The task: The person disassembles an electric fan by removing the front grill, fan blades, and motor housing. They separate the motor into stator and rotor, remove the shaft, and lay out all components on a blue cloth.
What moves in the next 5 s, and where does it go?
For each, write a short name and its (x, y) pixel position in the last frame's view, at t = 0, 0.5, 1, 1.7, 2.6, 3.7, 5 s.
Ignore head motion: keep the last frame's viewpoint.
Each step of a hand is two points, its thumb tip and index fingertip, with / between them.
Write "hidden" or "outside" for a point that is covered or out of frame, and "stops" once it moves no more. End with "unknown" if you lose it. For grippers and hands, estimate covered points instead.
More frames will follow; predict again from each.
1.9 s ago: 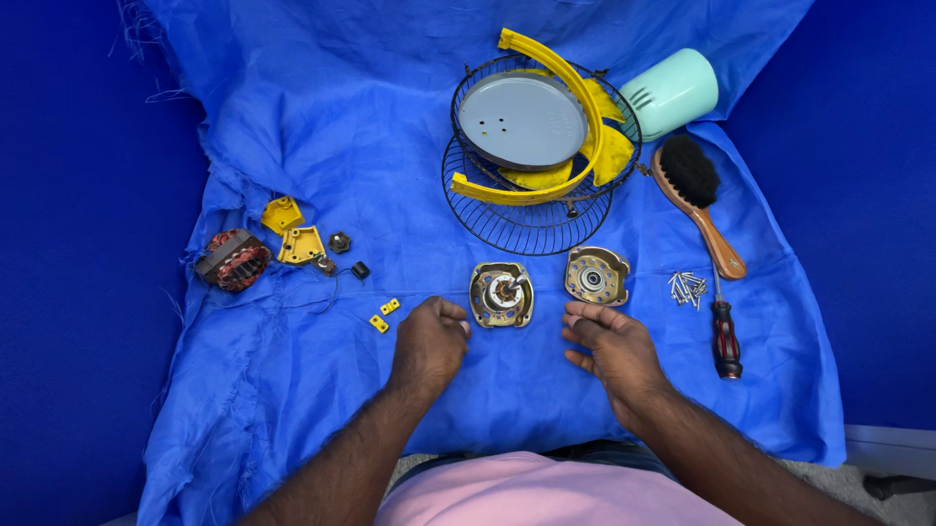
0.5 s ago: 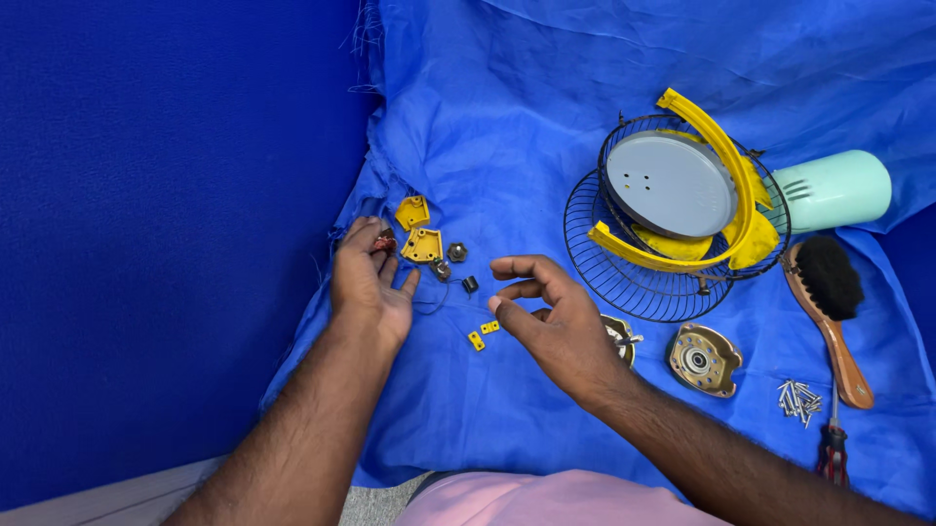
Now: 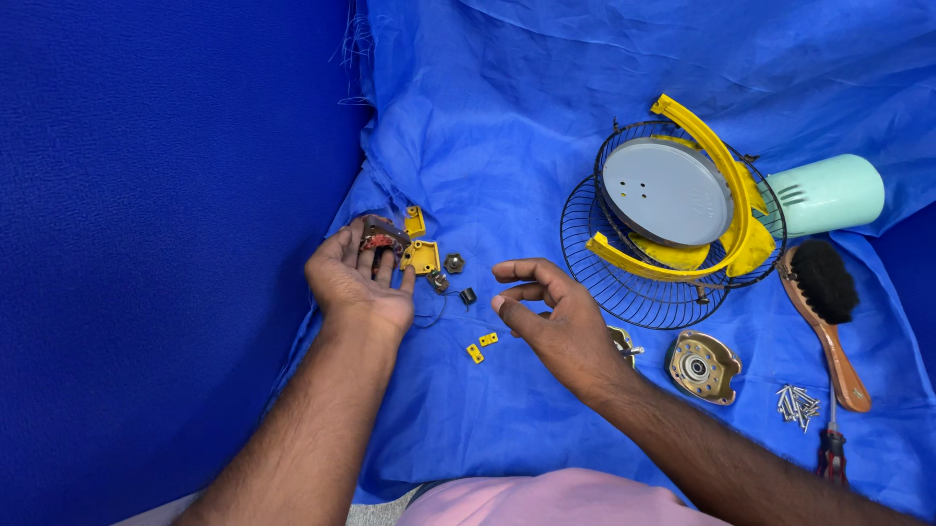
motor stator with red windings: (382, 238) (453, 218) (552, 239) (567, 243) (647, 239) (652, 274) (657, 285)
yellow two-part plastic casing: (420, 244) (420, 244) hidden hidden hidden (427, 220) (433, 262)
left hand: (344, 231)/(361, 219) (398, 209)/(429, 191) (550, 235)/(561, 204) (493, 220)/(499, 212) (469, 268)/(432, 235) (438, 255)/(415, 214) (448, 252)/(408, 258)
right hand: (496, 305)/(495, 275) (529, 265)/(524, 239) (579, 200)/(546, 207) (614, 212)/(570, 212) (712, 201)/(641, 214) (704, 238)/(640, 256) (706, 248)/(643, 265)

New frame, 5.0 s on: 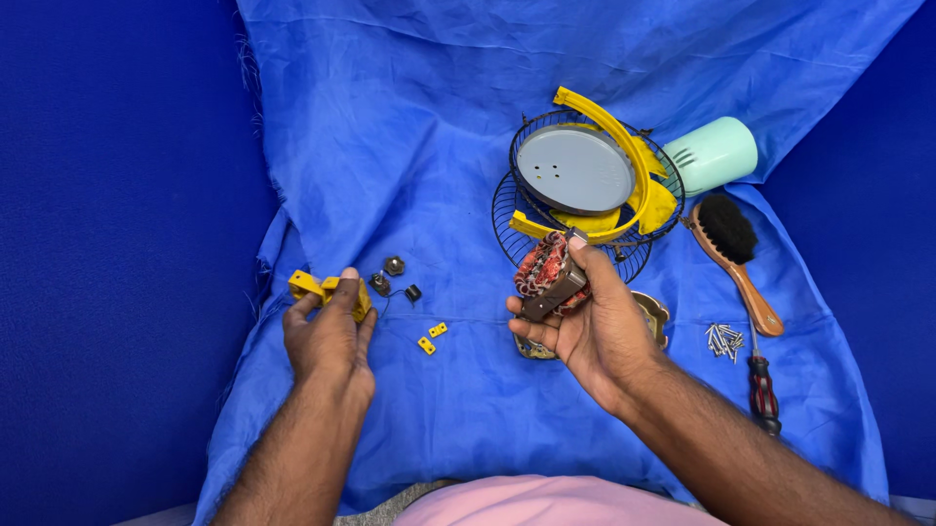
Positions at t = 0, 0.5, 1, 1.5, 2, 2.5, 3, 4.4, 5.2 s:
motor stator with red windings: (553, 276) (547, 282) (557, 287) (559, 287) (540, 280) (529, 275) (579, 284) (703, 261) (719, 274)
yellow two-part plastic casing: (331, 291) (332, 270) (451, 310) (452, 345) stops
left hand: (353, 276)/(317, 288) (387, 293)/(329, 269) (465, 327)/(428, 293) (358, 249)/(301, 242) (386, 190)/(345, 167) (382, 176)/(349, 152) (561, 287)/(525, 245) (607, 227)/(729, 296) (737, 276)/(700, 272)
right hand: (580, 238)/(533, 260) (570, 243)/(529, 267) (582, 248)/(538, 273) (582, 253)/(542, 275) (559, 247)/(524, 268) (544, 248)/(520, 264) (624, 244)/(557, 258) (819, 267)/(732, 250) (834, 262)/(706, 247)

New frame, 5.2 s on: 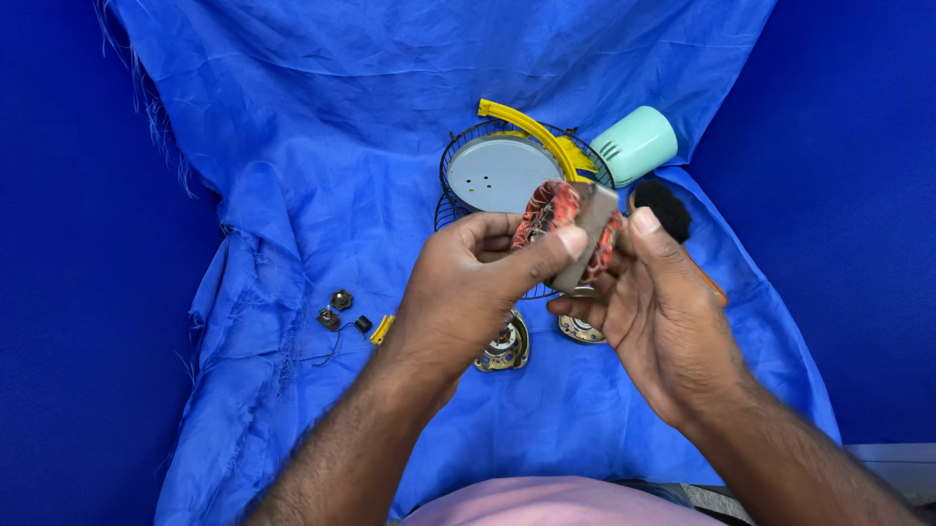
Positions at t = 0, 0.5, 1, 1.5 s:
motor stator with red windings: (570, 235) (546, 232) (541, 241) (538, 292)
left hand: (568, 233)/(564, 237) (567, 274)/(516, 205) (568, 280)/(509, 214) (511, 271)/(545, 308)
right hand: (647, 208)/(566, 215) (612, 232)/(549, 219) (606, 231)/(538, 213) (568, 291)/(545, 260)

